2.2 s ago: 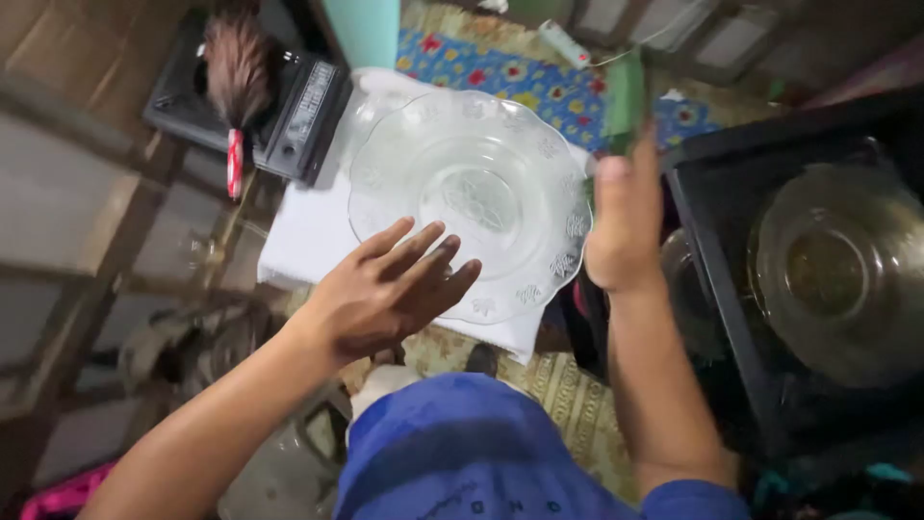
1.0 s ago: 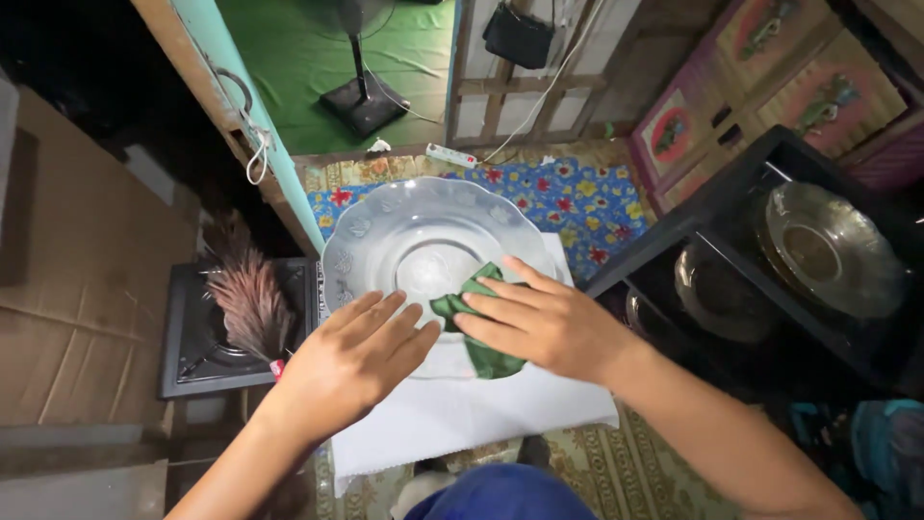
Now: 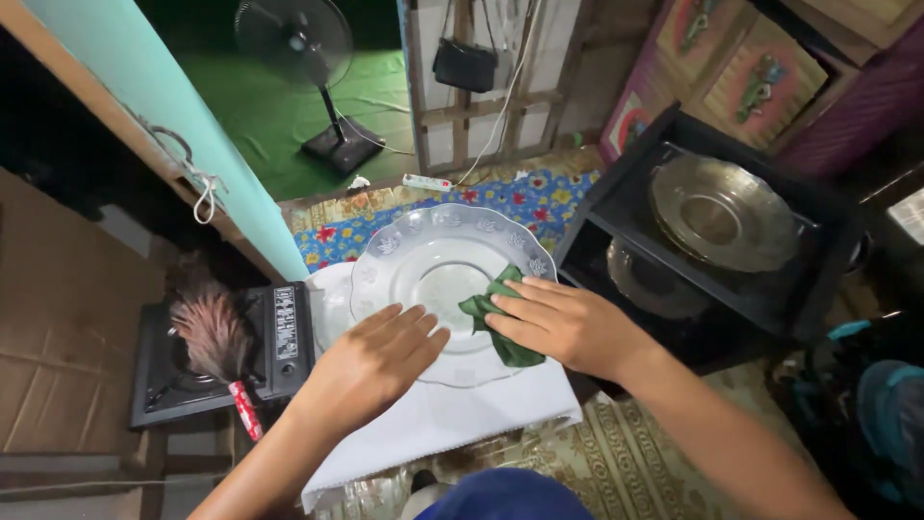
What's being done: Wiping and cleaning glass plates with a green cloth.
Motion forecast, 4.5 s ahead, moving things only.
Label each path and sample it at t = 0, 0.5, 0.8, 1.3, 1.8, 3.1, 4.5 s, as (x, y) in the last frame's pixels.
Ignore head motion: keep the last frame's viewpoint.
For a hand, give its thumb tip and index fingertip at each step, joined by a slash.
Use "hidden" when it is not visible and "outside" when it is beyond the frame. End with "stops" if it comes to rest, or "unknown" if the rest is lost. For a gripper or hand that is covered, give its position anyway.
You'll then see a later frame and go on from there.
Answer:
large clear glass plate with leaf pattern: (453, 295) (492, 299) (490, 322) (483, 316) (454, 319) (456, 306) (442, 323)
green cloth: (504, 316) (531, 341) (518, 306) (493, 323) (467, 329) (444, 325) (473, 308)
left hand: (424, 350)/(441, 335) (473, 360)/(493, 337) (479, 378)/(489, 369) (459, 361)/(473, 357) (439, 379)/(436, 359) (410, 339)/(413, 361) (388, 345)/(444, 329)
right hand: (515, 323)/(494, 318) (540, 345)/(520, 339) (528, 386)/(500, 292) (509, 438)/(472, 323) (463, 342)/(459, 305) (434, 378)/(423, 325) (474, 336)/(480, 281)

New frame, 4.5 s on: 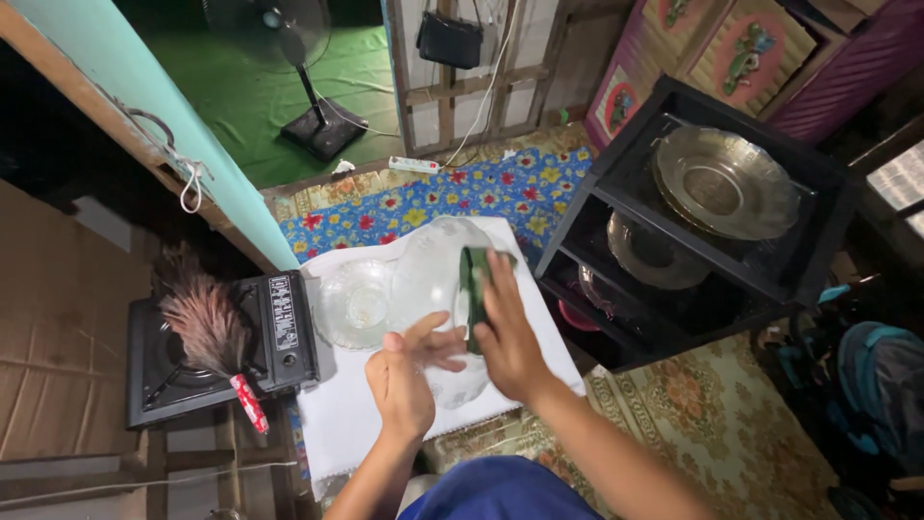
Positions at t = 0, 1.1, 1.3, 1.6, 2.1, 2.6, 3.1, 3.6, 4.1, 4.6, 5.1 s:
large clear glass plate with leaf pattern: (443, 312) (453, 320) (450, 307) (457, 329) (467, 326) (472, 319) (458, 315) (440, 293) (440, 296) (461, 337) (465, 334)
green cloth: (475, 296) (489, 305) (462, 350) (471, 308) (459, 334) (446, 343) (457, 347) (472, 296) (478, 291) (479, 280) (461, 314)
left hand: (388, 339)/(444, 318) (392, 352)/(449, 330) (394, 342)/(445, 323) (398, 357)/(452, 339) (404, 355)/(417, 397) (407, 356)/(421, 394) (401, 353)/(424, 389) (380, 342)/(450, 310) (354, 346)/(437, 311) (390, 344)/(468, 329) (396, 332)/(470, 335)
right hand: (477, 325)/(481, 267) (498, 310)/(491, 258) (464, 381)/(459, 321) (483, 317)/(465, 269) (464, 366)/(438, 323) (448, 386)/(420, 337) (456, 403)/(444, 348) (480, 328)/(477, 257) (482, 312)/(479, 245) (492, 286)/(475, 245) (465, 340)/(449, 286)

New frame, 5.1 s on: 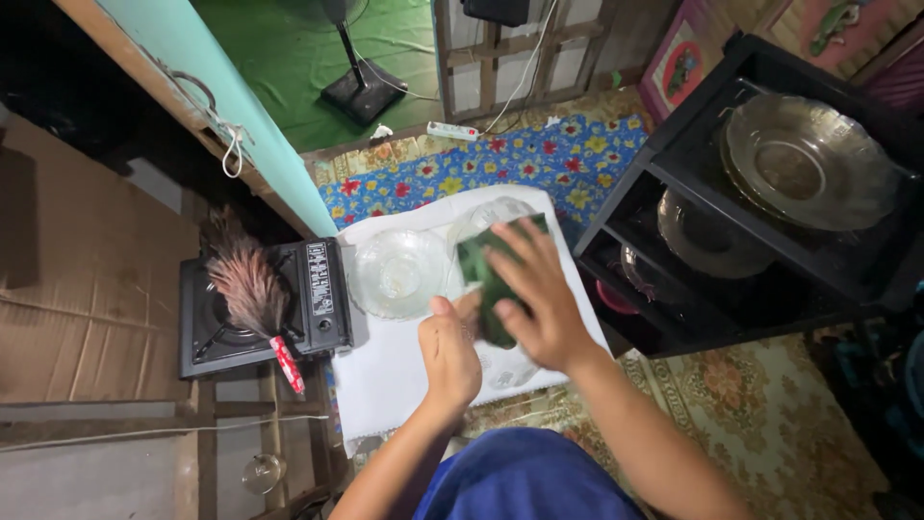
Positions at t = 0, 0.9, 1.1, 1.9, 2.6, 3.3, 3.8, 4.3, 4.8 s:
large clear glass plate with leaf pattern: (497, 299) (549, 295) (540, 289) (637, 329) (718, 420) outside outside outside outside
green cloth: (494, 277) (584, 289) (612, 300) (600, 341) (754, 392) outside outside outside outside
left hand: (426, 294)/(502, 302) (559, 381)/(552, 338) (521, 406)/(533, 330) (559, 333)/(577, 287) (644, 373)/(679, 342) outside outside outside outside
right hand: (496, 304)/(482, 248) (594, 251)/(562, 255) (610, 290)/(618, 271) (551, 419)/(583, 310) (654, 426)/(755, 360) outside outside outside outside

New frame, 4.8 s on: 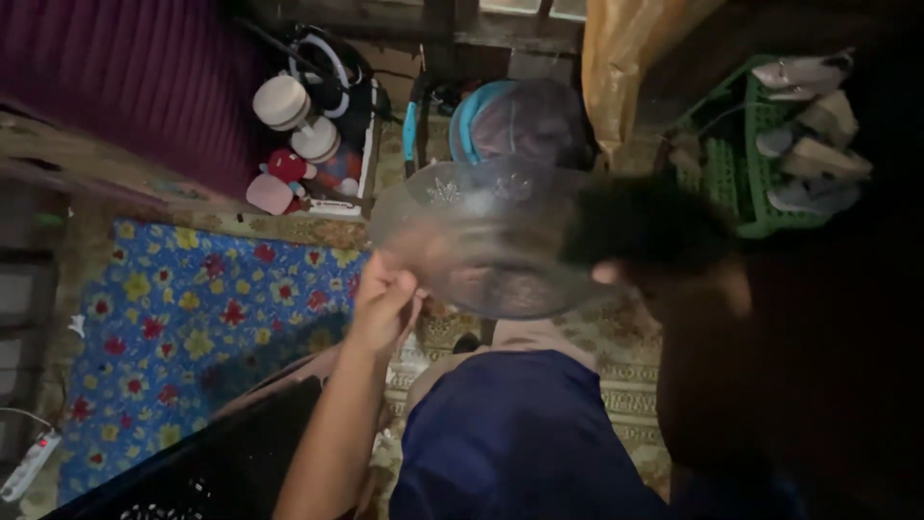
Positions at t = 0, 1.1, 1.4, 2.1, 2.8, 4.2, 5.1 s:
large clear glass plate with leaf pattern: (494, 238) outside outside outside (317, 98) outside outside
green cloth: (635, 228) outside outside outside (326, 99) outside outside
left hand: (410, 274)/(422, 245) outside outside outside (302, 195)/(340, 162) outside outside
right hand: (660, 245)/(699, 268) outside outside outside (358, 144)/(292, 123) outside outside

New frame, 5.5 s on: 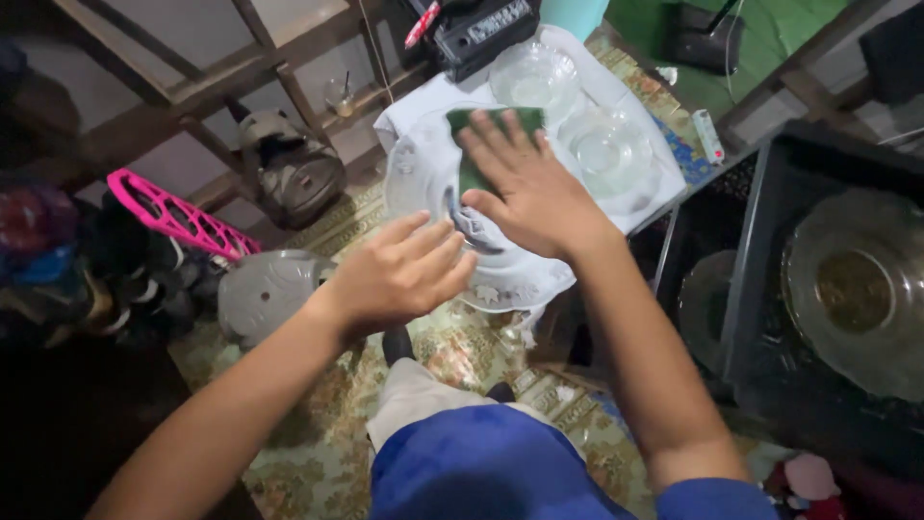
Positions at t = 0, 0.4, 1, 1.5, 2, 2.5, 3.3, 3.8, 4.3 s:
large clear glass plate with leaf pattern: (476, 209) (438, 100) (487, 20) (545, 45) (544, 107) (593, 115) (627, 107) (636, 122) (604, 124)
green cloth: (488, 147) (485, 85) (481, 84) (522, 121) (534, 173) (579, 182) (594, 172) (599, 188) (592, 185)
left hand: (461, 264)/(470, 258) (401, 153)/(409, 153) (422, 69)/(448, 64) (460, 65)/(483, 74) (461, 98)/(486, 121) (513, 124)/(527, 138) (547, 121)/(566, 136) (560, 127)/(572, 149) (526, 130)/(547, 158)
right hand: (455, 212)/(451, 144) (447, 173)/(461, 79) (474, 92)/(474, 78) (533, 139)/(515, 111) (554, 191)/(531, 160) (584, 202)/(568, 176) (594, 187)/(591, 161) (599, 201)/(595, 179) (594, 200)/(587, 180)

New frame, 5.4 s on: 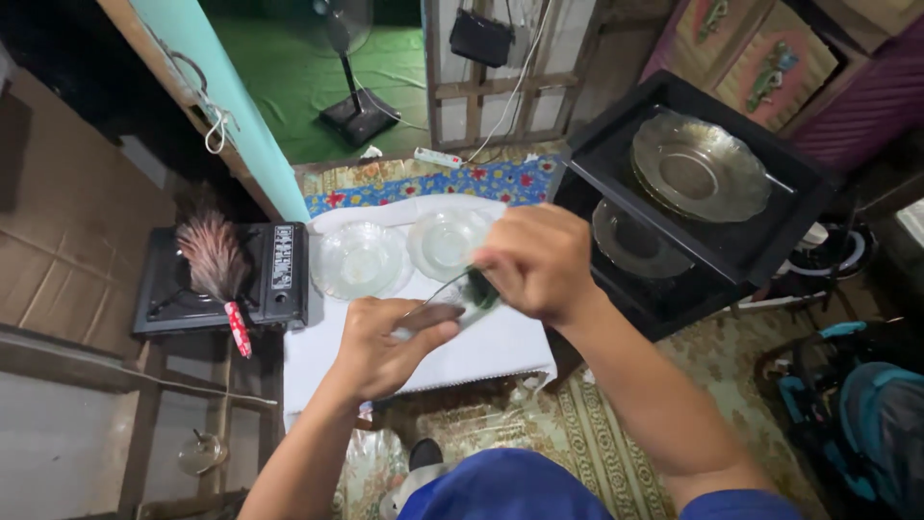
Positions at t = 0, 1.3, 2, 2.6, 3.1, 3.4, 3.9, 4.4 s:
large clear glass plate with leaf pattern: (450, 299) (555, 317) (660, 361) (586, 332) (498, 311) (468, 338) (400, 285) (404, 301)
green cloth: (481, 286) (630, 292) (749, 361) (663, 309) (568, 281) (511, 291) (443, 256) (457, 270)
left hand: (452, 326)/(448, 324) (493, 311)/(487, 352) (603, 364)/(590, 369) (534, 337)/(532, 345) (439, 324)/(445, 343) (440, 356)/(450, 356) (334, 314)/(371, 317) (321, 318)/(384, 319)
right hand: (475, 253)/(494, 262) (689, 261)/(670, 316) (829, 336)/(769, 389) (713, 275)/(692, 334) (609, 241)/(598, 296) (529, 240)/(545, 306) (409, 331)/(413, 273) (424, 319)/(437, 262)

